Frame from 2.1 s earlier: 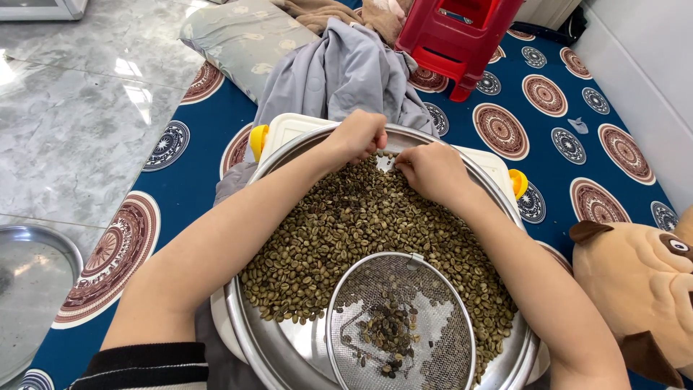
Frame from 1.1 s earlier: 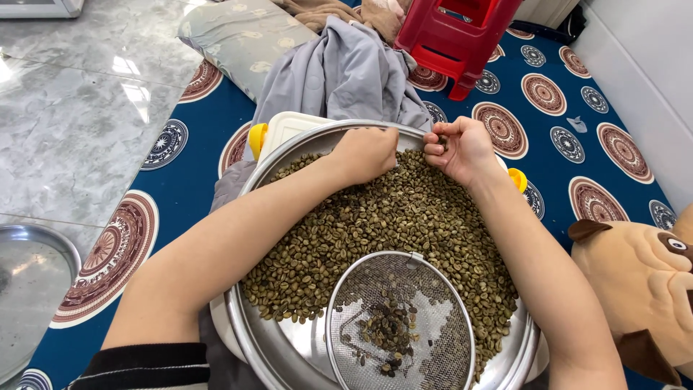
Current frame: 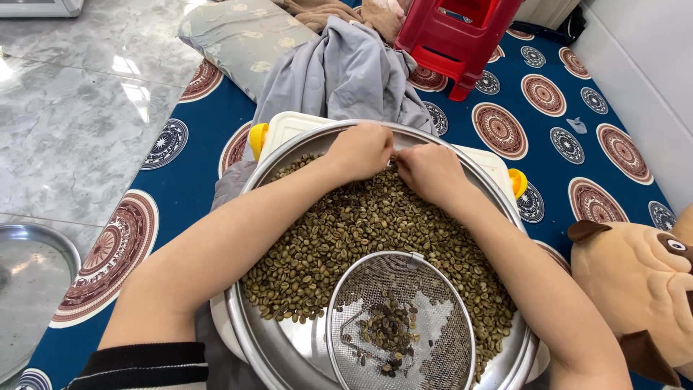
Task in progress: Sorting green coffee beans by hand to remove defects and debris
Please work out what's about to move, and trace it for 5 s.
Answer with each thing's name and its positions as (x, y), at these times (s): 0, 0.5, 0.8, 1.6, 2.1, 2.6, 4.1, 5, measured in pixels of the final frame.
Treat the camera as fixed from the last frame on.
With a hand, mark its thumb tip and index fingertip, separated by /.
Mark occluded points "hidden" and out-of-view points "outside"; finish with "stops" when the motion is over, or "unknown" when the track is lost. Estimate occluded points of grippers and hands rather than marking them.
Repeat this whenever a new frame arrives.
left hand: (389, 144)/(384, 153) (385, 156)/(382, 159) (383, 157)/(380, 158) (384, 160)/(383, 157) (385, 165)/(383, 165) (388, 168)/(387, 169) (379, 153)/(375, 159) (364, 117)/(369, 120)
right hand: (401, 164)/(407, 163) (431, 137)/(422, 135) (412, 168)/(402, 163) (399, 168)/(402, 164) (415, 140)/(408, 143) (405, 155)/(405, 158) (402, 172)/(399, 167) (424, 138)/(415, 139)

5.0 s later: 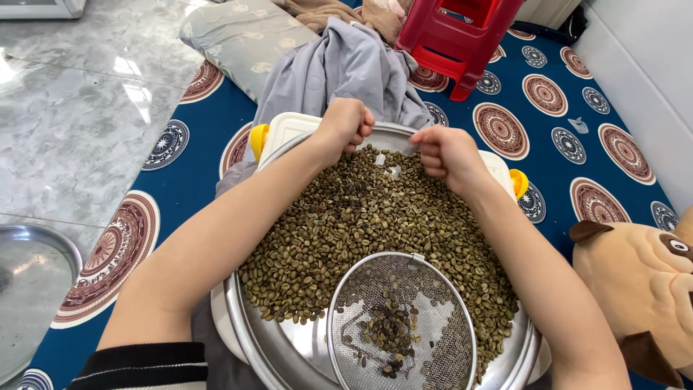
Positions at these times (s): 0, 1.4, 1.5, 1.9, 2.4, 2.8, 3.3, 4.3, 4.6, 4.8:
left hand: (366, 117)/(371, 121) (382, 156)/(379, 161) (382, 157)/(379, 161) (377, 156)/(376, 157) (380, 123)/(379, 129) (365, 109)/(368, 115) (378, 130)/(379, 137) (358, 171)/(355, 169) (357, 129)/(357, 139) (351, 121)/(346, 126)
right hand: (426, 139)/(416, 140) (413, 142)/(411, 148) (423, 132)/(424, 139) (429, 138)/(414, 135) (397, 165)/(392, 158) (383, 169)/(373, 165) (387, 161)/(379, 156) (379, 167)/(376, 167) (376, 173)/(374, 171) (378, 175)/(376, 172)

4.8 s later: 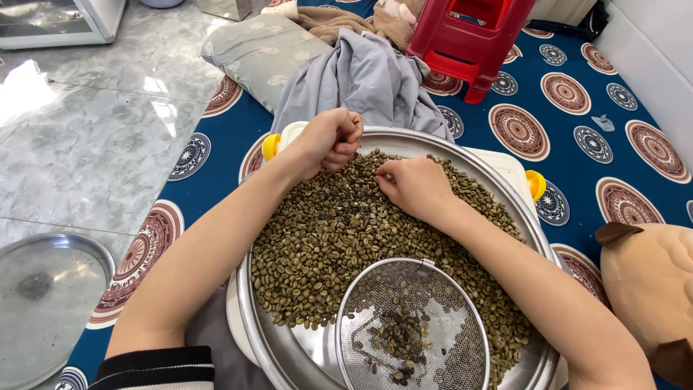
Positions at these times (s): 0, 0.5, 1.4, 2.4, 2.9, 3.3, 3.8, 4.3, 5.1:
left hand: (353, 129)/(349, 135) (368, 118)/(342, 145) (366, 183)/(372, 181) (365, 174)/(373, 180) (367, 188)/(375, 187) (368, 178)/(369, 175) (355, 133)/(350, 139) (355, 141)/(355, 146) (369, 179)/(371, 179)
right hand: (384, 181)/(382, 178) (386, 182)/(395, 182) (407, 148)/(395, 162) (383, 185)/(381, 183) (392, 188)/(386, 184) (396, 184)/(394, 182) (391, 184)/(388, 181) (383, 182)/(388, 180) (402, 157)/(395, 157)

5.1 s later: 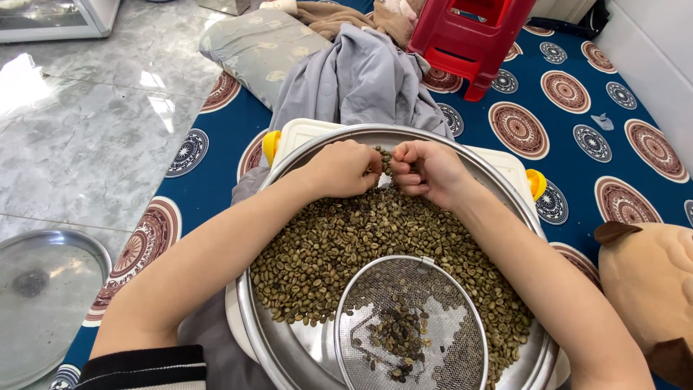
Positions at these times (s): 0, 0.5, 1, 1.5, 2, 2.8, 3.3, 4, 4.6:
left hand: (370, 176)/(372, 176) (369, 176)/(367, 176) (366, 134)/(366, 143) (371, 157)/(369, 162) (368, 176)/(365, 175) (369, 176)/(365, 174) (372, 169)/(369, 166) (414, 234)/(414, 240) (394, 336)/(458, 334)
right hand: (404, 155)/(397, 155) (402, 174)/(389, 175) (394, 179)/(387, 176) (389, 180)/(386, 176) (390, 177)/(384, 173) (391, 173)/(392, 173) (416, 150)/(410, 165) outside/(382, 385) (454, 244)/(434, 248)

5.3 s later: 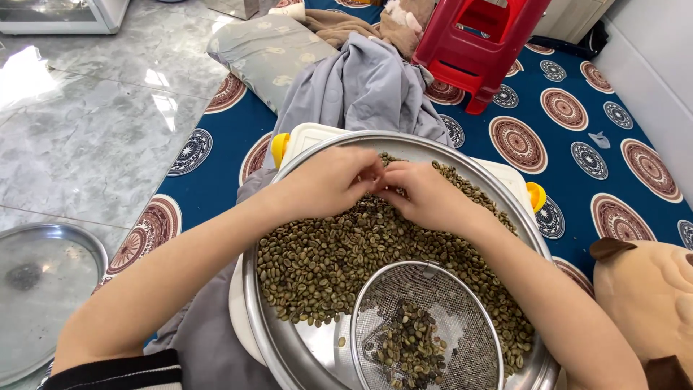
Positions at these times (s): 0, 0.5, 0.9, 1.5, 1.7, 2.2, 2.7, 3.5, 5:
left hand: (370, 182)/(373, 182) (366, 207)/(366, 208) (370, 180)/(375, 181) (360, 159)/(371, 167) (360, 159)/(370, 166) (363, 169)/(371, 175) (364, 187)/(367, 189) (361, 187)/(361, 188) (373, 176)/(370, 178)
right hand: (384, 193)/(379, 195) (382, 212)/(379, 206) (393, 190)/(388, 191) (372, 208)/(370, 197) (375, 198)/(381, 194) (409, 154)/(397, 162) (387, 194)/(382, 193) (378, 195)/(384, 193) (388, 200)/(390, 196)

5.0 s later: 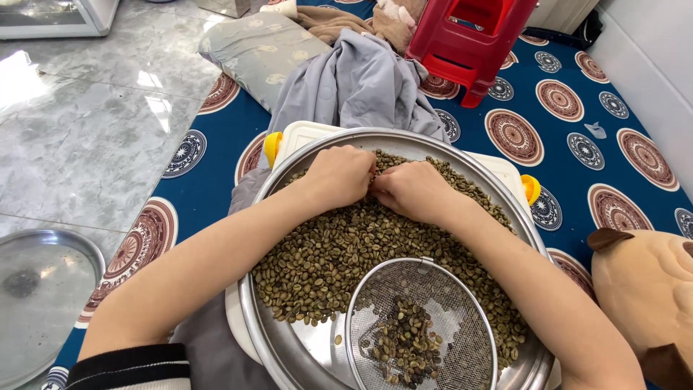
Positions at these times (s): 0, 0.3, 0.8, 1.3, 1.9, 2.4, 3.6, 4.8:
left hand: (365, 172)/(362, 174) (365, 174)/(363, 175) (374, 149)/(375, 174) (370, 135)/(360, 165) (363, 178)/(363, 179) (377, 137)/(375, 170) (364, 187)/(362, 190) (367, 181)/(357, 187)
right hand: (380, 196)/(383, 192) (379, 196)/(383, 190) (382, 179)/(380, 175) (383, 192)/(383, 187) (379, 190)/(381, 184) (379, 173)/(379, 167) (392, 186)/(384, 185) (383, 189)/(383, 185)

